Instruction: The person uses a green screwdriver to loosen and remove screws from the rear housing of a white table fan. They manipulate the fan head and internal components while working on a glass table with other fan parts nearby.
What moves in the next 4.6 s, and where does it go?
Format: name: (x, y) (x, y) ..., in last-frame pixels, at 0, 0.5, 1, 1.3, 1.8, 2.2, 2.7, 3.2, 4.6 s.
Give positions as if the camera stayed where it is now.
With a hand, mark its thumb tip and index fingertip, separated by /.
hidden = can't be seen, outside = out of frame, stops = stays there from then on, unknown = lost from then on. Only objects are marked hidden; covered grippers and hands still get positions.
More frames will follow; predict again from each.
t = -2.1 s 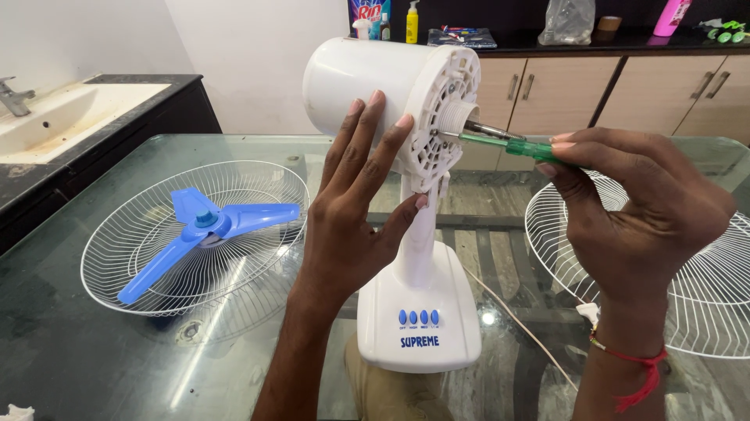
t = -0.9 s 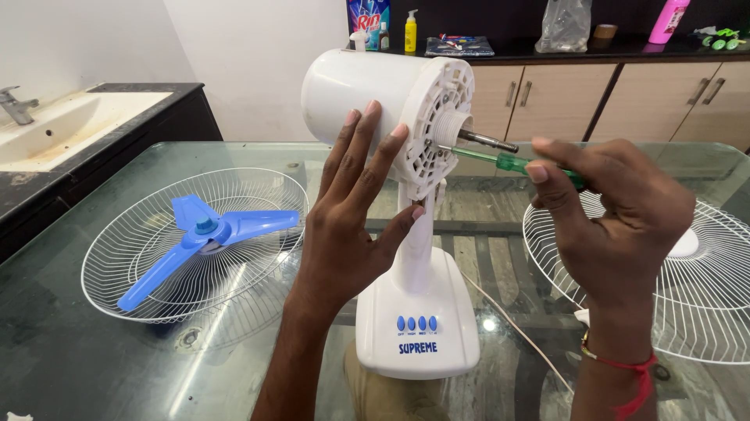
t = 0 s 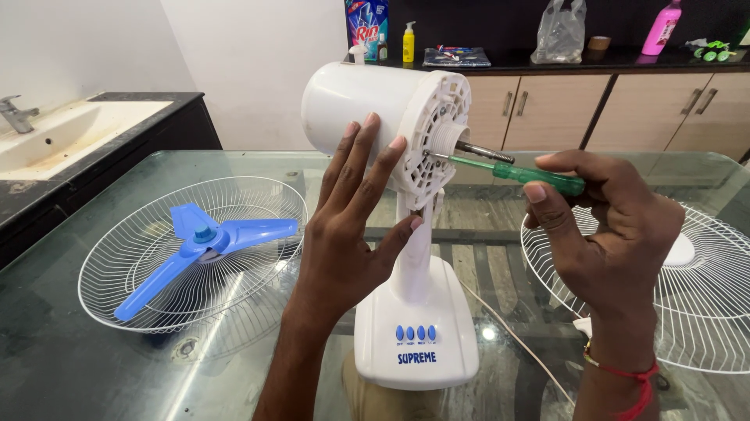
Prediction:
right hand: (527, 180)/(544, 162) (524, 184)/(552, 159) (527, 184)/(548, 161) (525, 186)/(544, 166) (526, 182)/(541, 166) (509, 189)/(524, 167) (515, 184)/(523, 166) (498, 193)/(523, 174) (493, 194)/(531, 170)

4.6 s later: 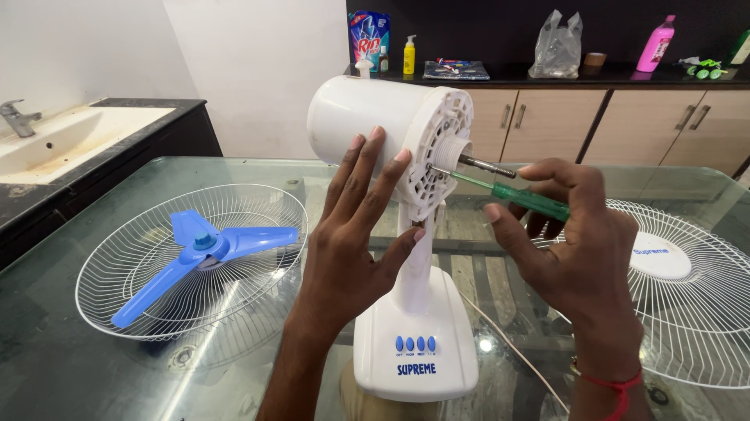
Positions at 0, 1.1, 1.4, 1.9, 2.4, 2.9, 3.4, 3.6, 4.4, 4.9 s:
right hand: (496, 205)/(533, 182) (491, 210)/(523, 193) (502, 209)/(525, 192) (506, 194)/(519, 200) (507, 200)/(532, 193) (501, 207)/(521, 202) (510, 210)/(534, 196) (508, 208)/(533, 193) (506, 204)/(521, 182) (506, 204)/(512, 184)

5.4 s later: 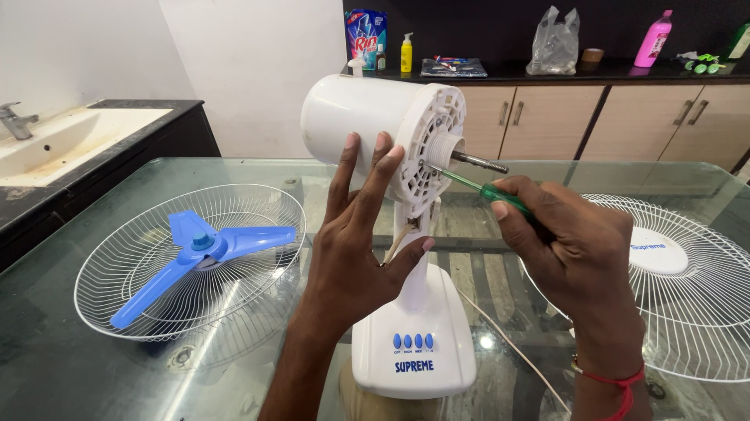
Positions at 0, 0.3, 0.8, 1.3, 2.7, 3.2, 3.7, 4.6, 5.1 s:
green screwdriver: (492, 194) (489, 194) (493, 192) (494, 191) (480, 186) (477, 188) (488, 194) (484, 192) (494, 190)
left hand: (430, 246)/(394, 151) (432, 244)/(395, 152) (428, 238)/(396, 154) (428, 237)/(398, 154) (431, 246)/(396, 154) (439, 249)/(392, 151) (421, 222)/(392, 155) (428, 222)/(397, 153) (415, 209)/(395, 161)
right hand: (497, 204)/(500, 181) (497, 205)/(500, 187) (505, 195)/(506, 183) (503, 198)/(506, 178) (484, 195)/(484, 177) (482, 191)/(483, 177) (472, 202)/(483, 184) (475, 197)/(487, 183) (507, 200)/(538, 184)

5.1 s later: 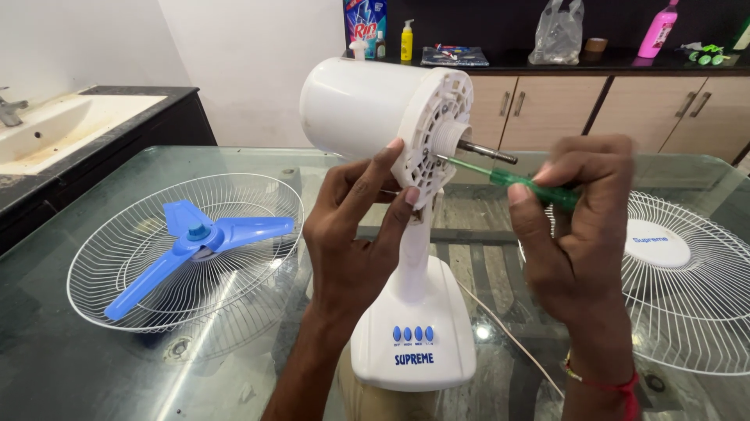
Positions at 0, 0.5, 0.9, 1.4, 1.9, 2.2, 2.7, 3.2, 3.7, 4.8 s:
green screwdriver: (502, 178) (493, 164) (490, 166) (489, 169) (489, 170) (490, 171) (488, 174) (490, 177) (491, 178) (572, 183)
left hand: (418, 197)/(398, 146) (424, 198)/(388, 136) stops
right hand: (515, 188)/(548, 171) (514, 167)/(505, 163) (512, 169)/(496, 160) (514, 171)/(497, 162) (515, 171)/(499, 167) (509, 175)/(501, 173) (504, 177)/(499, 170) (504, 180)/(507, 169) (502, 180)/(502, 169) (552, 176)/(575, 161)

